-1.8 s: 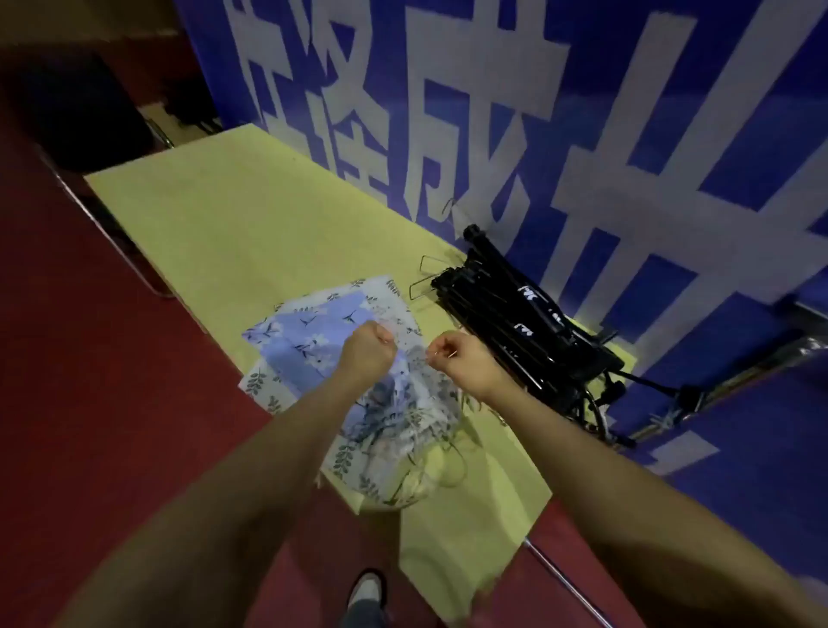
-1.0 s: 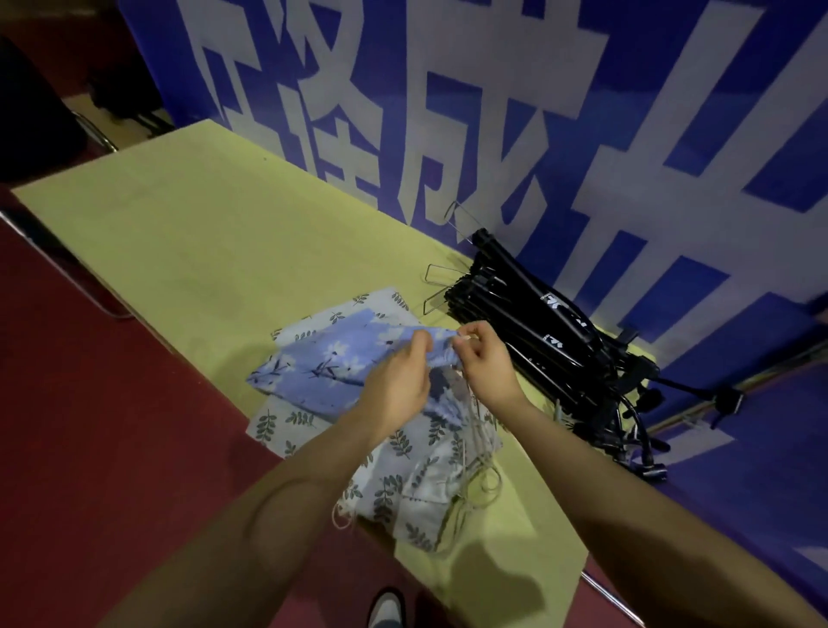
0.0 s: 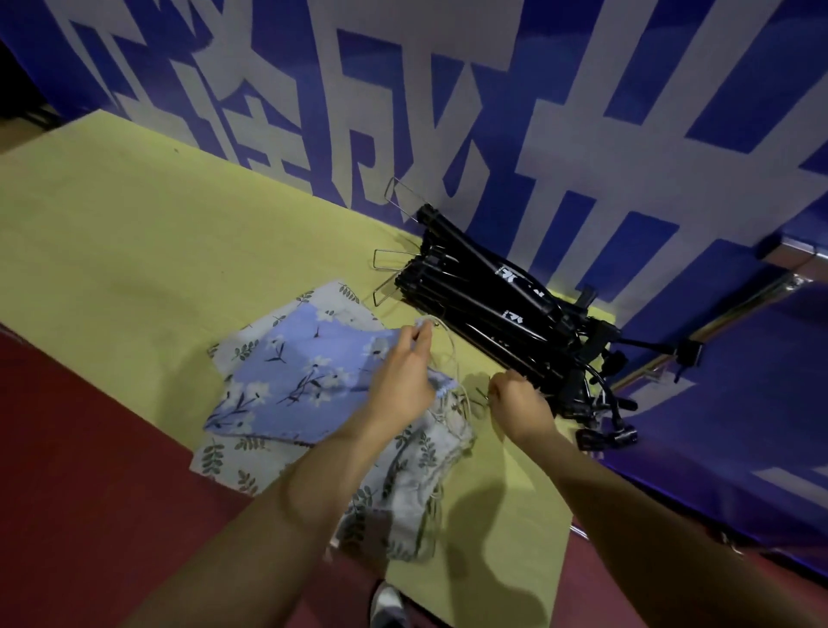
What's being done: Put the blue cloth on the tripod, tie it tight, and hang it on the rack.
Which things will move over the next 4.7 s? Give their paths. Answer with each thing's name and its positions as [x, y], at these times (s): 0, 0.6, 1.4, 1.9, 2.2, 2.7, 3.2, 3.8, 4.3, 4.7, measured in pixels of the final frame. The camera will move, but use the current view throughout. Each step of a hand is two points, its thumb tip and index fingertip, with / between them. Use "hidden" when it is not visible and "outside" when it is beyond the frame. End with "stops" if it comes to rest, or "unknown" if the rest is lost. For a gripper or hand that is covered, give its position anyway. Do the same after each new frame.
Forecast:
blue floral drawstring bag: [310, 378] [307, 382] [248, 383] [318, 367] [334, 352] [321, 326] [344, 311] [339, 304] [392, 325] [376, 348]
black tripod-like hand pump: [498, 268] [498, 268] [498, 268] [498, 268] [498, 268] [499, 274] [491, 275] [505, 238] [525, 209] [503, 246]
left hand: [427, 378]/[426, 316] [416, 365]/[417, 311] [339, 314]/[333, 240] [327, 282]/[351, 275] [336, 270]/[328, 234] [410, 283]/[411, 246] [420, 267]/[418, 245] [400, 261]/[415, 242] [393, 243]/[362, 148] [384, 258]/[422, 167]
right hand: [499, 390]/[495, 391] [488, 370]/[487, 374] [356, 363]/[362, 355] [410, 316]/[379, 313] [430, 311]/[409, 309] [498, 289]/[498, 268] [503, 286]/[506, 264] [503, 249]/[524, 223] [524, 238]/[525, 189] [495, 265]/[501, 231]

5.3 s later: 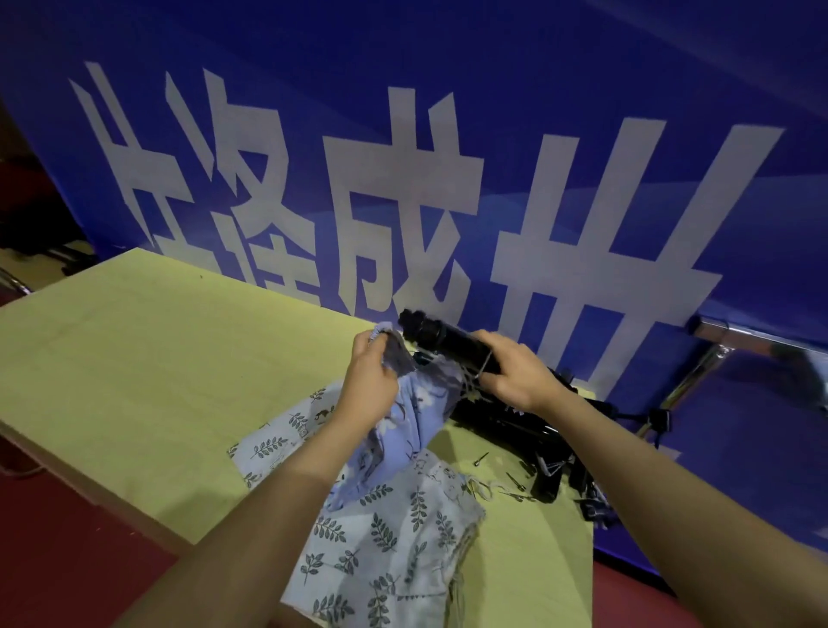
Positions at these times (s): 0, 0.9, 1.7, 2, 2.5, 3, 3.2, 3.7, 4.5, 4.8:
blue floral drawstring bag: [401, 427] [401, 461] [405, 439] [392, 435] [397, 439] [409, 422] [415, 417] [393, 419] [402, 416] [410, 407]
black tripod-like hand pump: [481, 356] [506, 406] [476, 314] [457, 291] [437, 277] [440, 289] [448, 288] [404, 323] [383, 337] [396, 334]
left hand: [383, 365]/[391, 332] [399, 410]/[403, 381] [419, 377]/[406, 357] [409, 365]/[398, 351] [402, 360]/[386, 349] [402, 362]/[386, 349] [418, 359]/[386, 333] [418, 309]/[400, 299] [408, 346]/[399, 306] [418, 355]/[415, 304]
right hand: [472, 374]/[463, 344] [444, 416]/[432, 383] [442, 407]/[442, 380] [432, 399]/[431, 387] [436, 374]/[428, 372] [416, 309]/[422, 288] [424, 296]/[424, 288] [396, 363]/[406, 334] [437, 350]/[442, 361] [479, 310]/[469, 313]

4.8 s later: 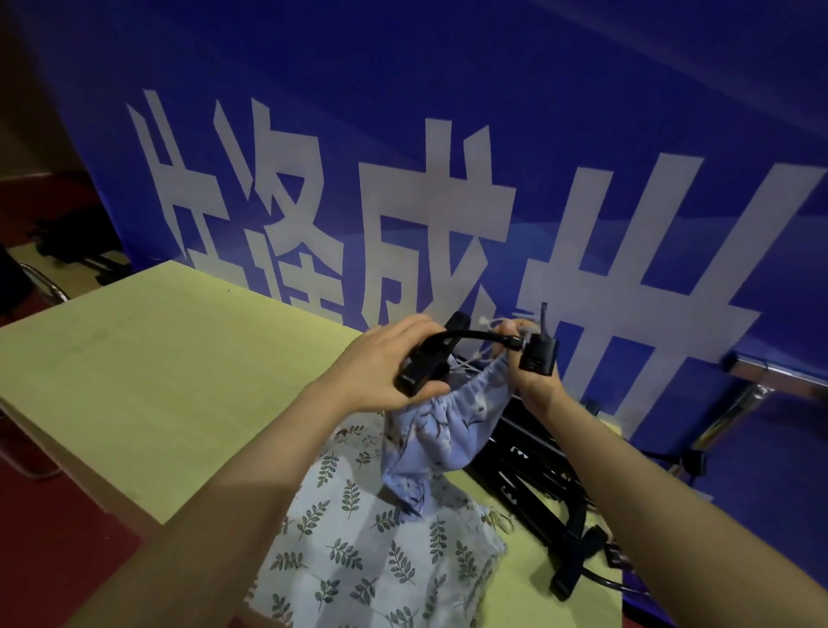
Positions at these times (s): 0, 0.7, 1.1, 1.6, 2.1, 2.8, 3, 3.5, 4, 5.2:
blue floral drawstring bag: [437, 434] [441, 438] [444, 430] [438, 428] [423, 429] [418, 437] [424, 433] [441, 410] [536, 425] outside
black tripod-like hand pump: [431, 359] [426, 356] [433, 355] [450, 347] [442, 355] [443, 381] [458, 388] [485, 339] [581, 356] outside
left hand: [450, 381]/[448, 329] [437, 366]/[444, 323] [448, 367]/[458, 325] [486, 376]/[487, 318] [423, 367]/[471, 321] [484, 331]/[450, 360] [521, 360]/[470, 347] [487, 283]/[459, 291] [621, 299]/[596, 321] outside
right hand: [508, 338]/[498, 341] [510, 384]/[501, 371] [535, 300]/[544, 311] [532, 255]/[534, 273] [540, 224]/[517, 234] [556, 250]/[545, 272] [538, 224]/[525, 239] [532, 137]/[504, 162] [752, 83]/[707, 122] outside

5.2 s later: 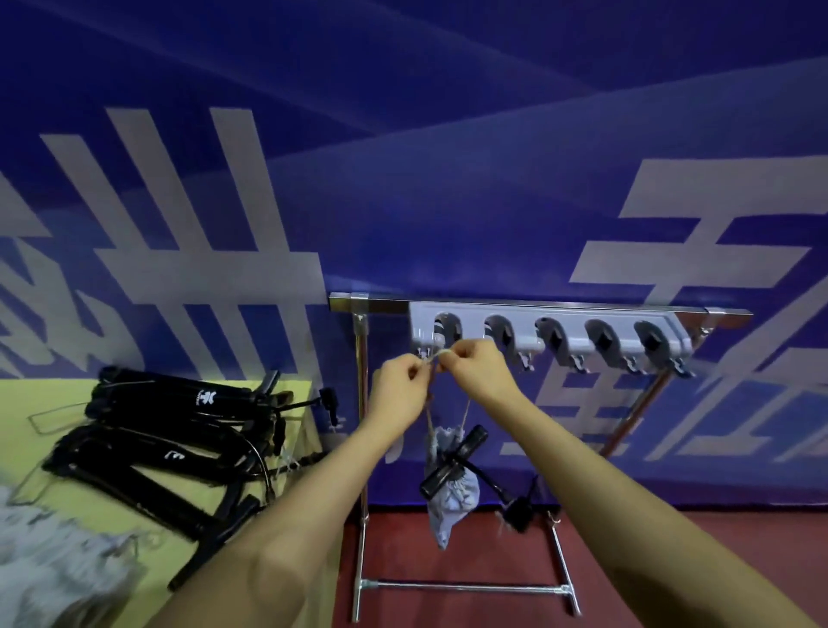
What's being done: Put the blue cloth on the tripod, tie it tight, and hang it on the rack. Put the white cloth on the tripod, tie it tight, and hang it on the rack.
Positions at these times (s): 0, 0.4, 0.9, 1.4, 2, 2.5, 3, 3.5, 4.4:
blue floral drawstring bag: [450, 492] [401, 472] [376, 468] [418, 475] [404, 479] [398, 465] stops
white leaf-print drawstring bag: [45, 563] [45, 563] [45, 563] [45, 563] [45, 563] [45, 563] [45, 563] outside outside
black tripod-like hand pump: [453, 466] [411, 462] [398, 455] [431, 450] [414, 454] [434, 445] stops
left hand: [425, 364]/[431, 382] [393, 363]/[405, 382] [414, 345]/[414, 360] [407, 340]/[411, 358] [393, 368]/[401, 370] [238, 409]/[249, 413] outside/[7, 581] outside outside
right hand: [444, 356]/[448, 374] [452, 343]/[442, 351] [425, 364]/[432, 352] [426, 358]/[421, 360] [427, 366]/[432, 358] [277, 402]/[270, 399] [68, 562]/[43, 562] [12, 562]/[20, 580] [25, 490]/[11, 493]

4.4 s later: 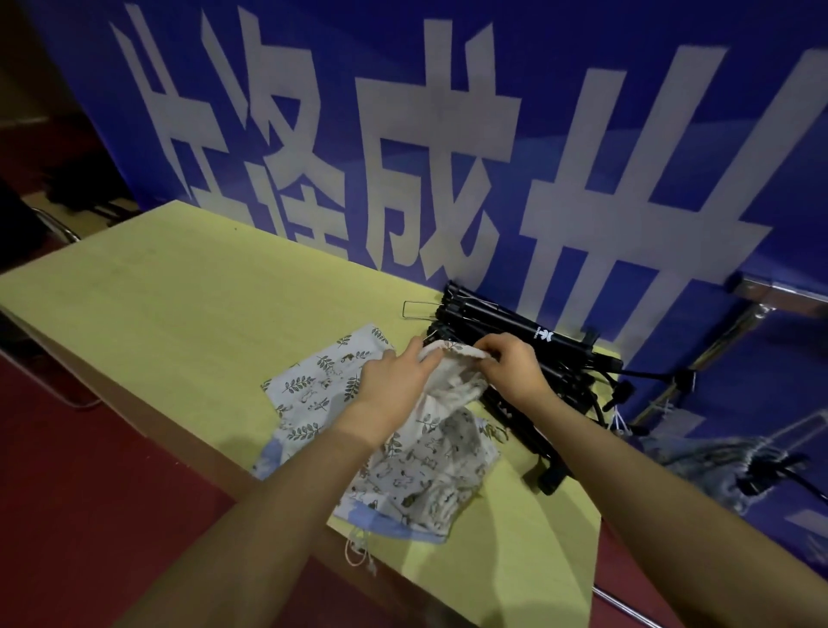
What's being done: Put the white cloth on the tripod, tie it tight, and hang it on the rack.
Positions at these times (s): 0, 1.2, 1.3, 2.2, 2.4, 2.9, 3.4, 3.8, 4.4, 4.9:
white leaf-print drawstring bag: [401, 414] [355, 448] [356, 446] [350, 436] [402, 450] [403, 402] [428, 396] [443, 425] [441, 425] [448, 399]
black tripod-like hand pump: [505, 412] [505, 412] [505, 412] [505, 412] [505, 412] [505, 412] [505, 412] [505, 412] [492, 378] [512, 337]
left hand: [394, 383]/[435, 340] [428, 447]/[446, 434] [426, 447]/[447, 435] [429, 407]/[451, 389] [432, 386]/[448, 360] [411, 349]/[437, 296] [416, 335]/[428, 299] [425, 384]/[438, 379] [424, 390]/[437, 375] [438, 364]/[443, 326]
right hand: [482, 358]/[470, 357] [481, 445]/[473, 443] [502, 428]/[492, 419] [471, 379]/[475, 375] [451, 380]/[450, 376] [457, 359]/[451, 324] [475, 335]/[460, 322] [501, 381]/[500, 368] [485, 387]/[497, 370] [505, 359]/[523, 339]

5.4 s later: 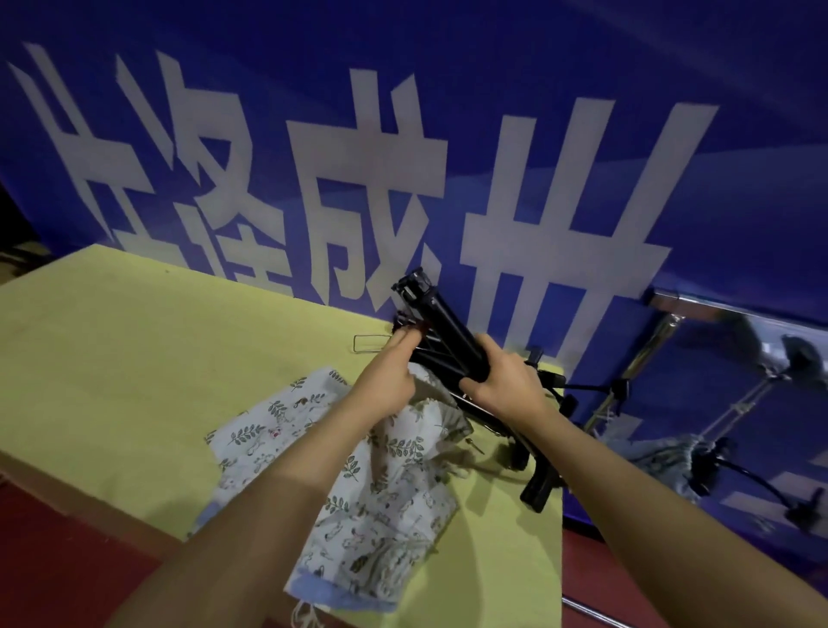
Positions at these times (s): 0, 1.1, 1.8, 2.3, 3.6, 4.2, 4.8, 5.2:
white leaf-print drawstring bag: [408, 427] [361, 436] [378, 434] [384, 440] [370, 416] [365, 428] [362, 434] [363, 415]
black tripod-like hand pump: [468, 352] [453, 415] [433, 399] [442, 403] [375, 293] [376, 334] [349, 334] [333, 320]
left hand: [399, 370]/[429, 329] [360, 342]/[349, 366] [360, 372]/[381, 340] [380, 389]/[412, 351] [376, 351]/[359, 357] [356, 336]/[356, 293] [402, 343]/[387, 299] [379, 316]/[371, 298]
right hand: [460, 375]/[462, 334] [458, 427]/[450, 391] [447, 408]/[449, 389] [439, 400]/[440, 385] [407, 349]/[397, 342] [382, 356]/[389, 331] [377, 370]/[373, 363] [414, 341]/[411, 337]

